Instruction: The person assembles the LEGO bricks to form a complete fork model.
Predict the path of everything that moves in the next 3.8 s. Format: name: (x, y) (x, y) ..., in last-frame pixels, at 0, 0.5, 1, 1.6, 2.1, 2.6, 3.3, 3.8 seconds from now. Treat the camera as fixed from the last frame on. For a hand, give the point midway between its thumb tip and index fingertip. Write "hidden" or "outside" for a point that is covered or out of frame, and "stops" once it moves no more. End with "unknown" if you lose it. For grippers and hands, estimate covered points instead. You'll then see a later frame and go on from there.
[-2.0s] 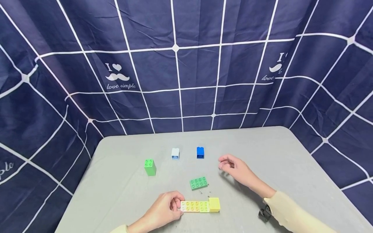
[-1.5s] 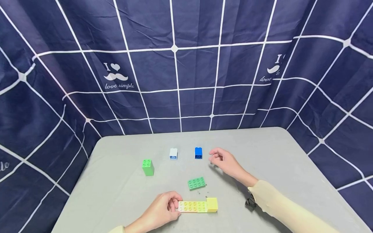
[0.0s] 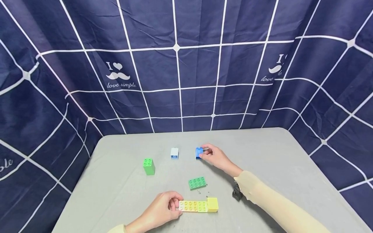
dark blue square brick: (199, 153) (200, 155) (200, 155) (201, 158) (201, 163) (203, 169) (201, 182) (199, 193)
right hand: (206, 153) (207, 154) (208, 154) (209, 159) (209, 163) (211, 169) (209, 184) (206, 193)

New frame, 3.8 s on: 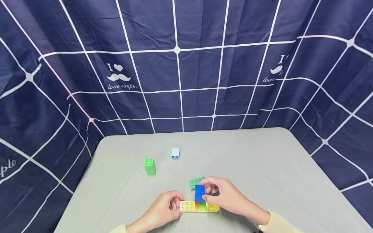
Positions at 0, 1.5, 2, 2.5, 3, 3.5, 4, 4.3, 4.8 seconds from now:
dark blue square brick: (200, 194) (200, 204) stops
right hand: (206, 193) (206, 208) stops

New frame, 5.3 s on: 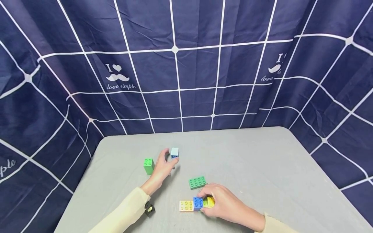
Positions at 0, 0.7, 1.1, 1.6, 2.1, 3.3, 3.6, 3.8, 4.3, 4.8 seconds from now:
pale blue square brick: (175, 153) (175, 153) (175, 154) (176, 156) (176, 157) (175, 165) (175, 168) (176, 170) (177, 177) (177, 186)
left hand: (178, 155) (180, 151) (179, 154) (180, 157) (179, 159) (178, 167) (180, 170) (180, 172) (181, 178) (181, 188)

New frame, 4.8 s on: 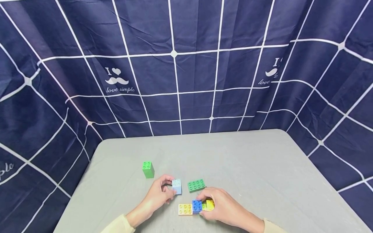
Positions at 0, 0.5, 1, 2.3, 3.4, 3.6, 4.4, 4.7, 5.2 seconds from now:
pale blue square brick: (177, 186) (178, 193) (179, 196) (181, 206) stops
left hand: (181, 189) (183, 195) (181, 200) (185, 211) (188, 212) stops
right hand: (203, 211) (203, 211) (203, 211) (203, 211) (203, 210) (203, 211) (213, 212) (214, 212) (214, 209)

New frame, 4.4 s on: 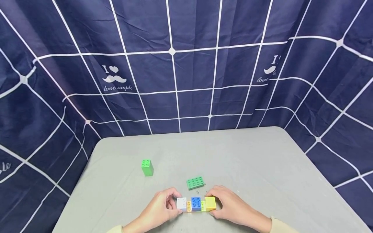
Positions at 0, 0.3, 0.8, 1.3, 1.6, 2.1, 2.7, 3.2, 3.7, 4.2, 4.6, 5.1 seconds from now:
dark blue square brick: (196, 203) (196, 204) (196, 201) (197, 191) (197, 185) (197, 178) stops
pale blue square brick: (182, 204) (182, 204) (182, 202) (183, 193) (183, 188) (184, 181) stops
long yellow multicolored brick assembly: (196, 206) (197, 206) (197, 203) (198, 193) (197, 188) (197, 181) stops
left hand: (187, 209) (187, 211) (188, 209) (189, 200) (189, 194) (189, 187) (189, 187) (193, 187) stops
right hand: (212, 209) (213, 209) (213, 206) (214, 194) (213, 188) (213, 180) (211, 179) (207, 181) (207, 184) stops

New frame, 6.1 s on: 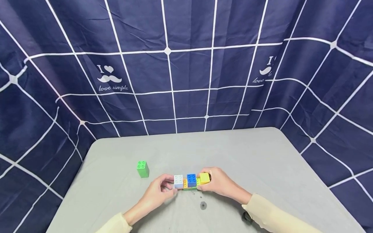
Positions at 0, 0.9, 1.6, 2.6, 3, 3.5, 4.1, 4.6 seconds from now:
tall bright green brick: (143, 169) (143, 169) (143, 169) (143, 170) (143, 171) (146, 174) (154, 180) (161, 189)
left hand: (181, 187) (161, 188) (141, 176) (148, 169) (149, 172) (152, 175) (158, 182) (167, 192)

